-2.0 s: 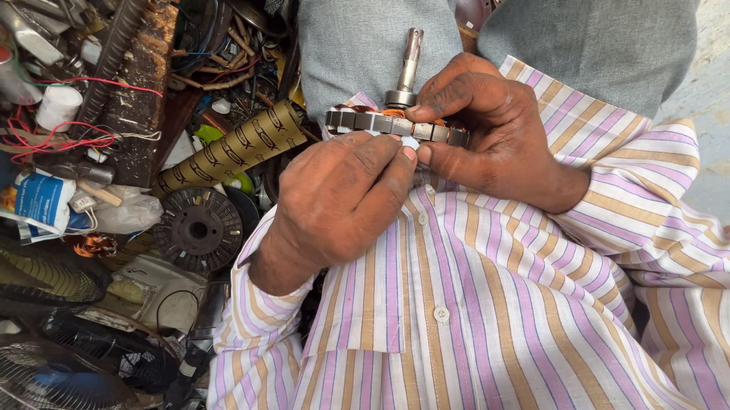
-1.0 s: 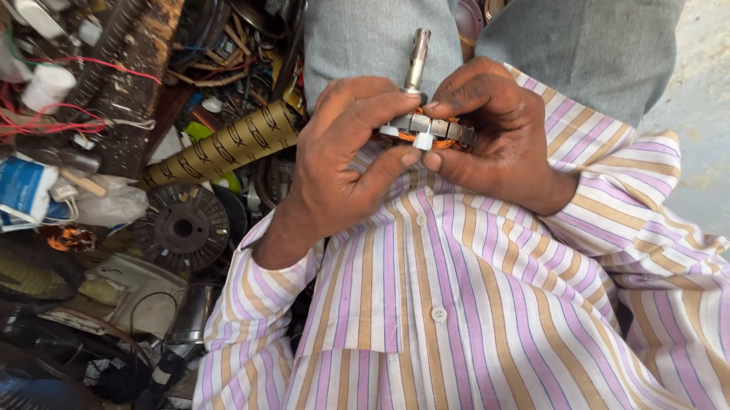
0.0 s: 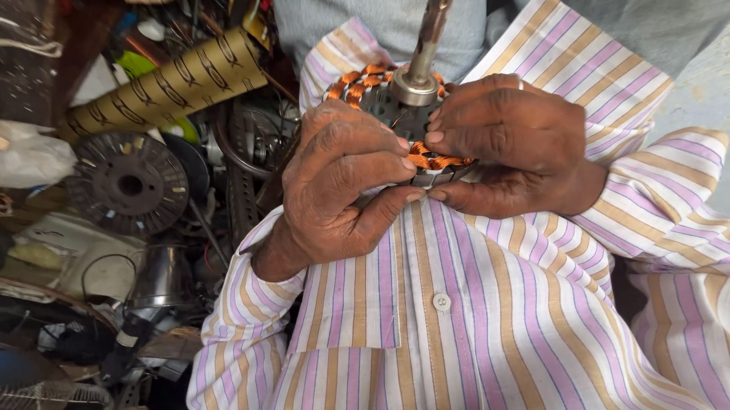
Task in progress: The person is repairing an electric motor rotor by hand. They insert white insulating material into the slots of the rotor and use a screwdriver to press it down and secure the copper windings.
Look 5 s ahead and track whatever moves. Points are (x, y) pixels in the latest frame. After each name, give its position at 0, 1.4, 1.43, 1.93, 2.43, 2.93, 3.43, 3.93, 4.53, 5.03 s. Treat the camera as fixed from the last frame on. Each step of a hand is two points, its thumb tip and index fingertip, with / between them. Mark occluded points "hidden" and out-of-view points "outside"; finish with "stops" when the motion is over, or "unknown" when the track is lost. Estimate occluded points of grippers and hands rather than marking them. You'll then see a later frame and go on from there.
copper-wound motor rotor with shaft: (405, 131) (449, 158) (445, 158) (413, 82) (405, 119) (406, 121) (407, 120) (410, 114) (438, 82) (442, 120)
blue-handled screwdriver: hidden hidden hidden hidden hidden (273, 267) (345, 272) (410, 284) (221, 124) (365, 186)
white insulation piece: (424, 172) hidden hidden hidden (397, 154) (422, 164) (431, 165) (436, 163) (444, 86) (463, 128)
left hand: (423, 191)/(403, 173) (434, 160)/(414, 153) (426, 146)/(408, 139) outside unknown
right hand: (430, 195)/(440, 137) (454, 197)/(448, 145) (458, 194)/(452, 143) (484, 77)/(483, 31) (450, 177)/(440, 132) (443, 195)/(437, 156) (442, 190)/(446, 146) (446, 188)/(447, 146) (439, 128)/(467, 60) (465, 138)/(453, 94)

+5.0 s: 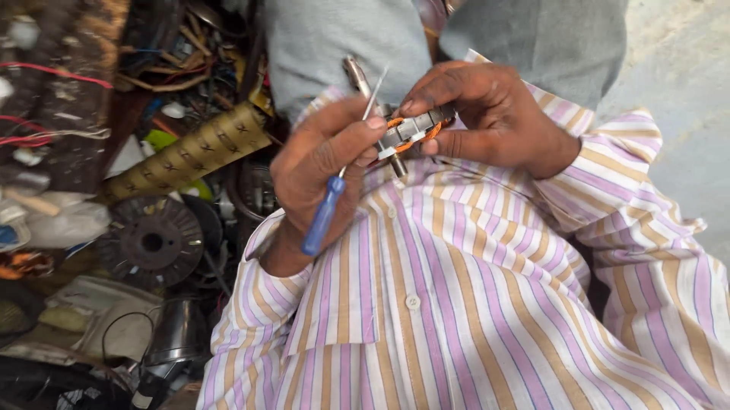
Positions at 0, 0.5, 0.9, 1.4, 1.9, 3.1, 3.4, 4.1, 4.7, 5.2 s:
copper-wound motor rotor with shaft: (399, 131) (434, 127) (408, 138) (344, 128) (358, 138) (350, 124) (356, 122) (369, 115) stops
blue-handled screwdriver: (338, 182) (388, 209) (338, 193) (198, 159) (278, 83) (258, 117) (252, 190) (383, 200) (371, 218) (298, 219)
left hand: (384, 140)/(377, 116) (437, 168)/(433, 144) (381, 159)/(376, 140) (276, 139)/(267, 128) (346, 115)/(337, 104) (309, 125)/(310, 128) (321, 146)/(314, 142) (382, 152)/(381, 138) (375, 161)/(370, 151) (322, 135)/(312, 139)
right hand: (425, 149)/(409, 113) (462, 152)/(447, 117) (415, 170)/(402, 118) (351, 139)/(355, 83) (384, 125)/(370, 95) (366, 133)/(354, 105) (364, 134)/(352, 101) (367, 138)/(356, 99) (365, 139)/(356, 98) (370, 135)/(357, 99)

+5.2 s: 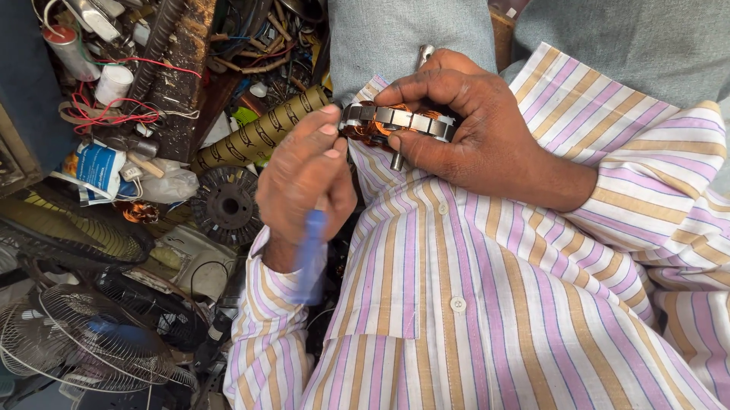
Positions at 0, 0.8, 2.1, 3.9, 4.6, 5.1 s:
copper-wound motor rotor with shaft: (397, 121) (409, 125) (389, 117) (418, 119) (413, 101) (397, 83)
blue-handled screwdriver: (316, 222) (338, 92) (400, 227) hidden hidden hidden
left hand: (345, 142)/(333, 147) (383, 121)/(368, 117) (405, 167)/(384, 166) unknown
right hand: (397, 140)/(385, 104) (399, 141)/(392, 110) (413, 124)/(408, 101) (456, 93)/(448, 65) (456, 78)/(445, 48) (434, 39)/(418, 11)

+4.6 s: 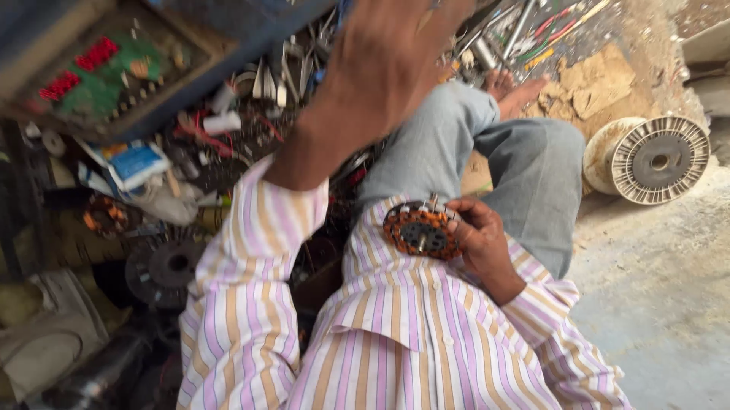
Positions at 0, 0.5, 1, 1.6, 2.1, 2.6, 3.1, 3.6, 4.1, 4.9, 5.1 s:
copper-wound motor rotor with shaft: (423, 229) (421, 214) (433, 212) (434, 224) (417, 241) (428, 248) (428, 248) (428, 248) (428, 248) (432, 232) (432, 236)
white insulation piece: hidden hidden hidden hidden (378, 189) (470, 200) (468, 208) (470, 203) (470, 182) (430, 234) (432, 236)
left hand: (447, 62)/(449, 6) (289, 194)/(271, 169) (173, 162)/(176, 157) (183, 171)/(179, 162) (372, 199)/(372, 195) (463, 194)/(466, 187) (467, 200)/(461, 180) (466, 206)/(459, 189) (469, 179)/(469, 171) (418, 239)/(429, 234) (418, 238)/(429, 234)
right hand: (452, 227)/(451, 210) (451, 202)/(448, 187) (465, 199)/(462, 186) (468, 217)/(466, 200) (434, 248)/(435, 231) (472, 215)/(474, 200) (474, 215)/(477, 206) (471, 208)/(477, 204) (452, 232)/(463, 202) (440, 246)/(438, 227) (435, 249)/(438, 231)

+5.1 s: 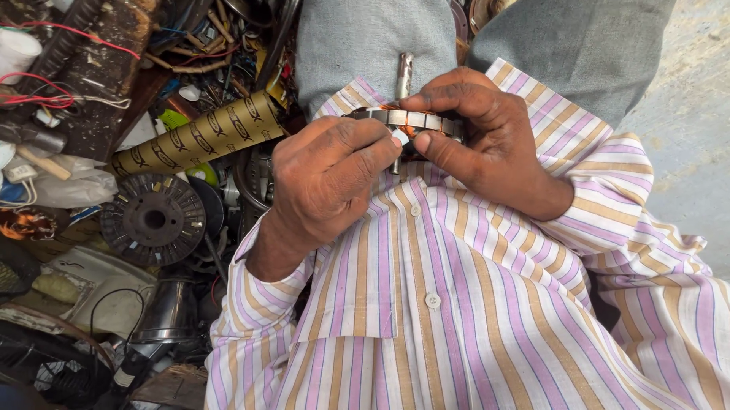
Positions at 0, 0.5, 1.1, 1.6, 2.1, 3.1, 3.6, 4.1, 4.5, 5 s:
copper-wound motor rotor with shaft: (405, 123) (405, 123) (407, 119) (409, 129) (407, 128) (404, 160) (418, 170) (425, 175) (421, 179) (407, 144)
white insulation piece: (400, 137) (405, 129) (416, 124) (414, 135) (410, 129) (421, 184) (423, 194) (425, 204) (427, 211) (420, 147)
left hand: (380, 145)/(394, 139) (388, 142)/(399, 129) (429, 140)/(421, 131) (405, 142)/(398, 108) (400, 125)/(397, 111) (418, 205)/(402, 183) (417, 199)/(402, 191) (413, 193)/(402, 192) (412, 196)/(402, 196) (376, 140)/(377, 120)
right hand: (417, 139)/(413, 110) (416, 139)/(413, 109) (422, 137)/(419, 106) (420, 145)/(423, 113) (418, 132)/(418, 112) (420, 208)/(420, 163) (434, 225)/(427, 181) (446, 229)/(432, 188) (445, 210)/(433, 198) (436, 153)/(426, 124)

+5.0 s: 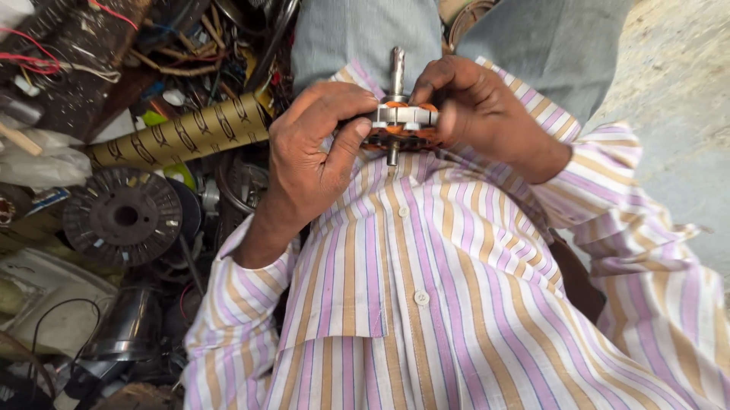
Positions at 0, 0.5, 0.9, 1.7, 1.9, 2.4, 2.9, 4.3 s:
copper-wound motor rotor with shaft: (399, 122) (399, 105) (403, 103) (407, 88) (396, 87) (397, 116) (407, 111) (385, 135)
white insulation piece: (412, 126) (405, 107) (403, 103) hidden hidden hidden hidden hidden
left hand: (370, 117)/(372, 98) (376, 126)/(389, 109) (387, 118)/(385, 105) (419, 110)/(406, 121) (415, 165)/(411, 152) (356, 118)/(368, 108) (391, 95)/(386, 94) (380, 41)/(395, 41)
right hand: (427, 133)/(417, 106) (409, 136)/(413, 91) (405, 132)/(405, 87) (395, 119)/(392, 73) (401, 106)/(404, 64) (409, 126)/(392, 78) (406, 123)/(394, 78) (408, 203)/(422, 109)

